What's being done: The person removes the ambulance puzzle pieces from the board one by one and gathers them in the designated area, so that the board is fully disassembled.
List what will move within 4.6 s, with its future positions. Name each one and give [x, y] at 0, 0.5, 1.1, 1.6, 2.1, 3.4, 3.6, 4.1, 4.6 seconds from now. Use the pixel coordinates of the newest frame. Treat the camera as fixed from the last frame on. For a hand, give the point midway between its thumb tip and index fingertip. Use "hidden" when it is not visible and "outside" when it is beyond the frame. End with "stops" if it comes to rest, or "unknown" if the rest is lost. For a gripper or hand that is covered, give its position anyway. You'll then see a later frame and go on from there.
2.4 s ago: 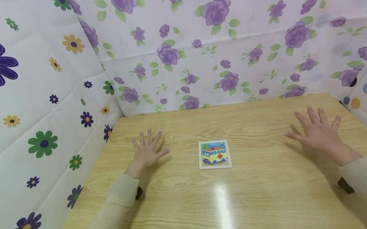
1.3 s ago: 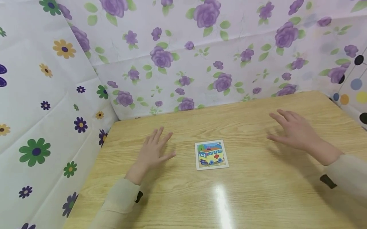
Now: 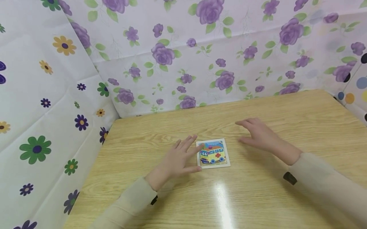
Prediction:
blue and orange corner puzzle piece: [220, 146] [220, 146] [220, 146] [220, 146] [220, 146] [219, 146] [219, 145] [222, 142] [238, 136]
left hand: [201, 154] [209, 160] [216, 162] unknown
right hand: [234, 131] [225, 135] [219, 141] [218, 143] [217, 141] [216, 141] [215, 141] [220, 137] [235, 132]

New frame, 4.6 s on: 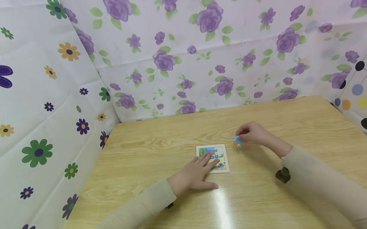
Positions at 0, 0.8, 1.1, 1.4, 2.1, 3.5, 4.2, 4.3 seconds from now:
blue and orange corner puzzle piece: [237, 140] [265, 139] [270, 140] [275, 141] stops
right hand: [235, 136] [261, 133] [266, 135] [270, 136] [270, 134] [225, 140] [214, 146] [214, 146]

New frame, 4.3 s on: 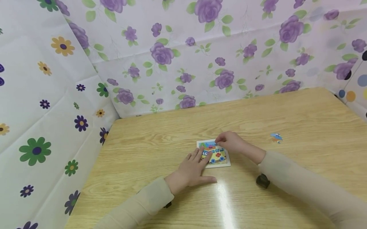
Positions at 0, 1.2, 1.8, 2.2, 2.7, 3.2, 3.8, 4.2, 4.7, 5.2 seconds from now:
blue puzzle piece with red siren: [211, 145] [215, 141] [232, 134] [247, 131] [256, 136] [259, 138] stops
right hand: [214, 142] [217, 136] [234, 130] [248, 127] [256, 132] [260, 134] [260, 134] [255, 131] [234, 134] [219, 135]

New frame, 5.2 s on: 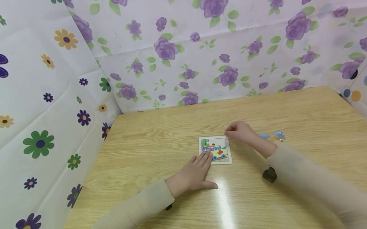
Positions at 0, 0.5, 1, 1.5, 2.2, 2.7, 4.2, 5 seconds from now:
green tree corner puzzle piece: [205, 142] [205, 142] [205, 142] [205, 142] [205, 142] [206, 142] [238, 132] [245, 136]
right hand: [222, 133] [212, 135] [206, 136] [206, 134] [205, 137] [202, 138] [237, 125] [245, 130]

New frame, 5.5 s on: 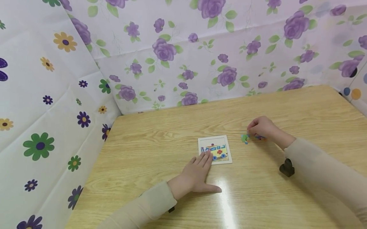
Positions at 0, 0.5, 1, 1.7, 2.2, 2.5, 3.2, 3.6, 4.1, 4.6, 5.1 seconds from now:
yellow puzzle piece with windows and red cross: [221, 149] [221, 149] [221, 149] [221, 149] [222, 148] [221, 149] [222, 148] [222, 147] [231, 140] [249, 137] [268, 141]
right hand: [244, 131] [232, 134] [222, 144] [223, 145] [220, 143] [219, 143] [220, 142] [221, 139] [230, 133] [246, 130] [265, 134]

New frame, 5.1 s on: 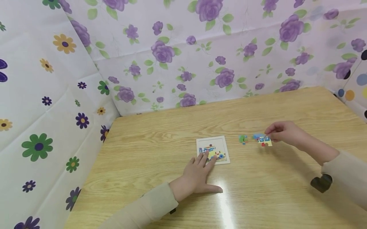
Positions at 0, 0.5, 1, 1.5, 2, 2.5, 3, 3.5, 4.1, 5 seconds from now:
yellow puzzle piece with windows and red cross: [265, 141] [277, 147] [282, 149] stops
right hand: [262, 134] [274, 140] [278, 143] [277, 142] [265, 135] [244, 136] [224, 139] [213, 141] [208, 142] [206, 141]

